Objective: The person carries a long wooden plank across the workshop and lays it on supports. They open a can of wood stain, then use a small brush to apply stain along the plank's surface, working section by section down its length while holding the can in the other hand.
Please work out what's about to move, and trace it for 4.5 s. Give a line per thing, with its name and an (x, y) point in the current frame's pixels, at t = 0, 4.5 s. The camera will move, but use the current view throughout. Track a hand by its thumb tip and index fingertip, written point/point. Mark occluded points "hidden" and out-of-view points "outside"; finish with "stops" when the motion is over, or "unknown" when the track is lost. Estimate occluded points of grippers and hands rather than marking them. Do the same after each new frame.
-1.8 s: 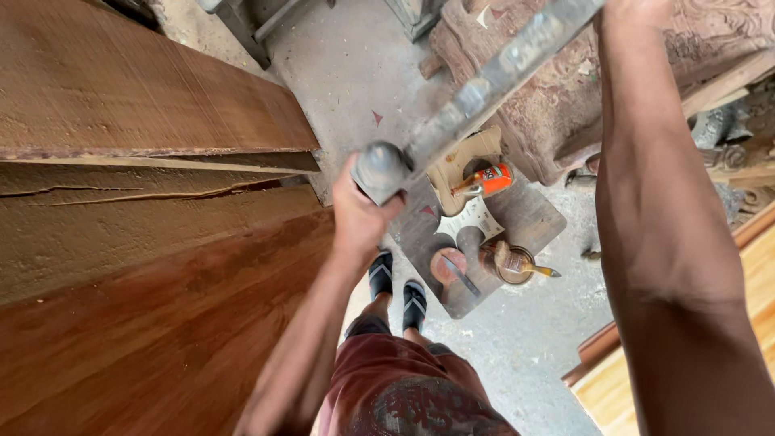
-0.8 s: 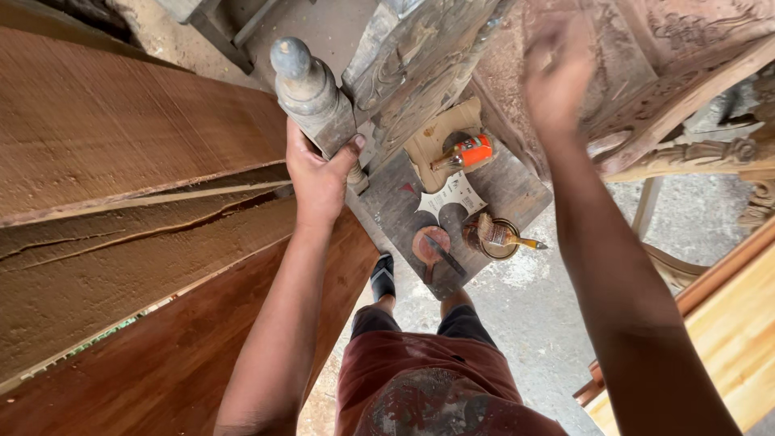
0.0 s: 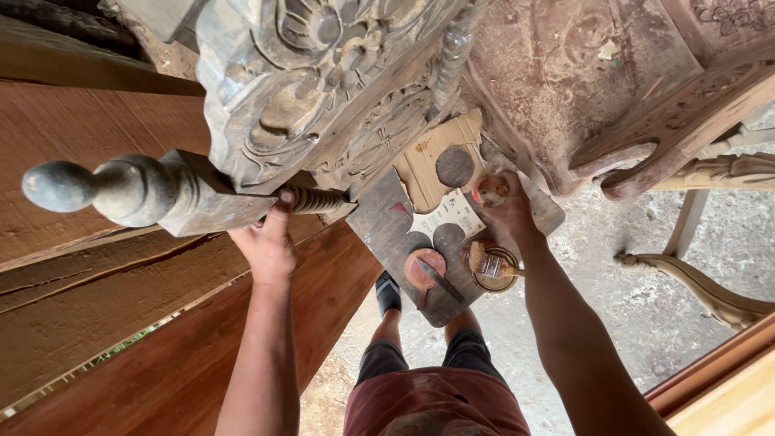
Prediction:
carved gray wooden chair: (387, 145) (343, 105)
glue bottle with orange label: (490, 191) (359, 76)
left hand: (288, 183)/(254, 160) outside
right hand: (466, 199)/(491, 149) (515, 188)/(483, 186)

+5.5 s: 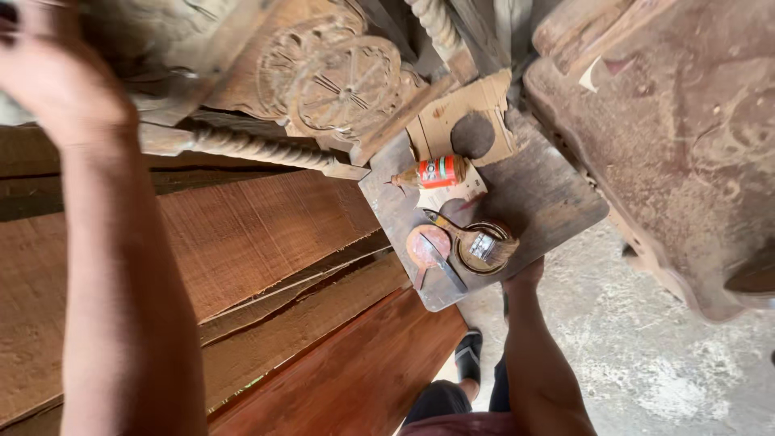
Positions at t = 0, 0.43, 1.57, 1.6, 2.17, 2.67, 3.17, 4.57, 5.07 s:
carved gray wooden chair: (394, 127) (411, 112) (421, 114) stops
glue bottle with orange label: (434, 172) (434, 172) (418, 178) (419, 178) (429, 145) (441, 133) stops
left hand: outside (206, 115)/(149, 75) (394, 406)/(374, 374) (395, 407)/(375, 375) outside outside outside unknown
right hand: (555, 211)/(523, 201) (593, 275)/(609, 269) (411, 198)/(388, 160) (412, 199)/(388, 160) (373, 161)/(377, 120) (439, 219)/(440, 222) outside outside unknown

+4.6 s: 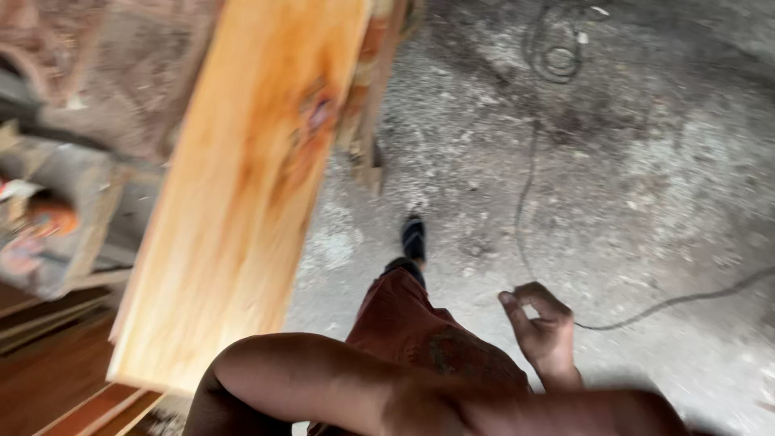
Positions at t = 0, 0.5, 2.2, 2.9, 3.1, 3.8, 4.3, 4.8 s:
right hand: (510, 296)/(516, 297) (616, 159)/(611, 163) outside outside outside outside outside outside

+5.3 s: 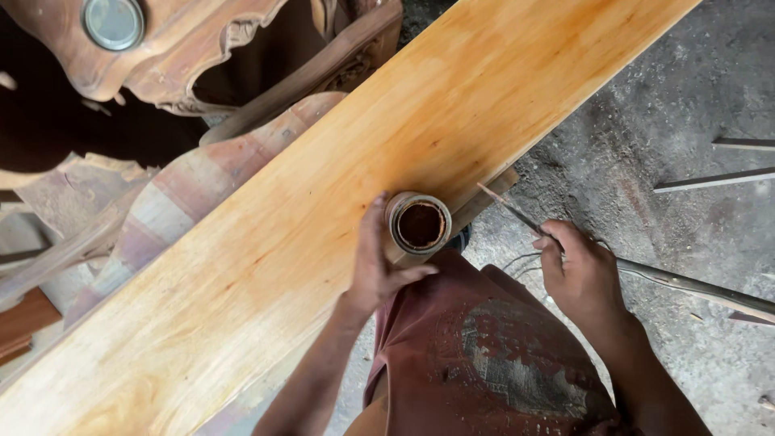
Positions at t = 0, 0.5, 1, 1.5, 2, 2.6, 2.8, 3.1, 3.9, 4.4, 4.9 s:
small yellow and white stain can: (418, 224) (344, 232) (249, 245) (254, 250) (268, 270) (398, 201) (398, 201) (398, 201) (398, 201) (415, 210) (412, 246)
pointed steel knife: (518, 213) (479, 164) (484, 156) (451, 159) (506, 136) (494, 131) (496, 141) (408, 194) (463, 191) (495, 235) (440, 241)
left hand: (431, 269)/(375, 195) (372, 253)/(313, 215) (290, 251)/(219, 245) (290, 251)/(222, 248) (307, 256)/(245, 261) outside (197, 401)/outside (333, 195)/(286, 170) (317, 264)/(304, 269) (434, 229)/(395, 177) (434, 258)/(416, 212)
right hand: (543, 239)/(543, 220) (502, 186)/(491, 164) (502, 174)/(492, 145) (474, 167)/(459, 152) (521, 146)/(516, 138) (517, 148)/(512, 144) (519, 160)/(513, 154) (440, 208)/(434, 197) (511, 213)/(494, 197) (542, 248)/(528, 232) (463, 252)/(462, 230)

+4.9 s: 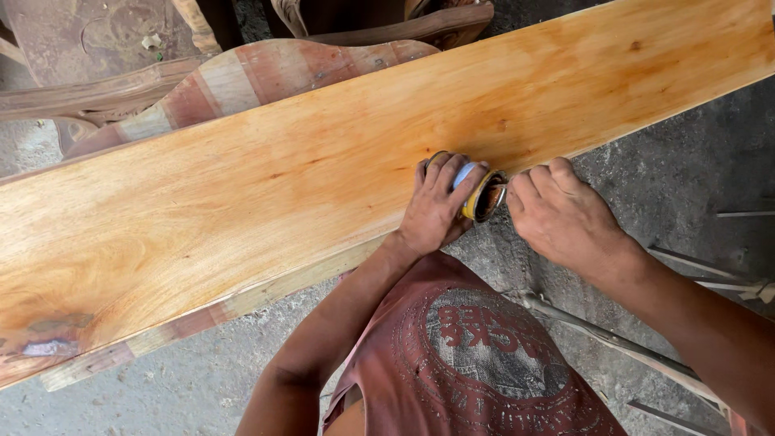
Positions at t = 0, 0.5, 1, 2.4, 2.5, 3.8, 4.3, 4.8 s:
small yellow and white stain can: (472, 190) (473, 185) (384, 172) stops
pointed steel knife: (503, 190) (517, 208) (528, 207) (473, 188) (475, 187) (477, 178) (490, 186) (512, 179)
left hand: (468, 222)/(483, 164) (469, 219)/(478, 162) (396, 197)/(355, 149) stops
right hand: (522, 203)/(525, 185) (538, 215)/(531, 199) (539, 226)/(541, 214) (481, 203)/(479, 188) (486, 205)/(483, 187) (479, 193)/(478, 176) (491, 205)/(488, 190) (511, 197)/(508, 185)

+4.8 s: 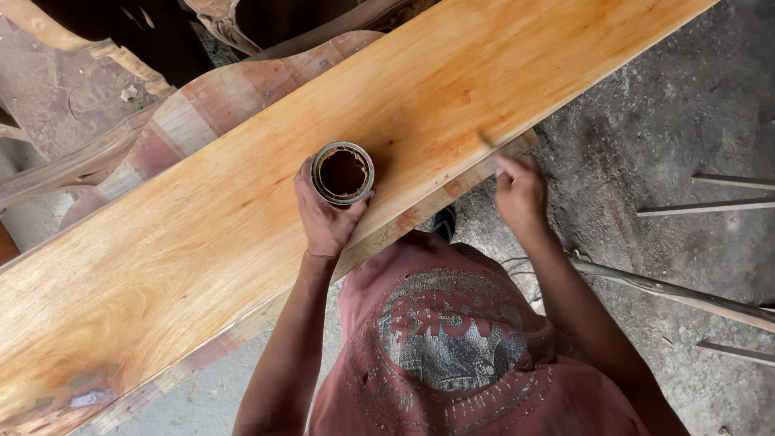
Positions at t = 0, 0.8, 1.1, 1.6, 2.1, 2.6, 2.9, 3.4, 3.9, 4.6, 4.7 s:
small yellow and white stain can: (343, 174) (342, 175) (340, 176) (341, 177) (343, 177) (342, 177) (340, 174) (340, 152) (346, 130) stops
pointed steel knife: (492, 147) (468, 163) (481, 148) (481, 124) (502, 134) (517, 131) (499, 123) (541, 25) (463, 13) (448, 29) (449, 30)
left hand: (367, 194)/(312, 156) (369, 195)/(311, 157) (369, 196)/(315, 158) (368, 196)/(311, 159) (369, 195)/(314, 159) (368, 195)/(311, 158) (371, 197)/(308, 156) (377, 168)/(324, 145) (384, 136)/(326, 122) stops
right hand: (494, 165)/(489, 153) (480, 168)/(475, 151) (493, 154)/(486, 138) (499, 134)/(488, 115) (513, 148)/(508, 131) (517, 157)/(504, 132) (510, 151)/(501, 138) (551, 36)/(546, 22) (484, 32)/(469, 19) (472, 45)/(460, 33) (468, 45)/(456, 33)

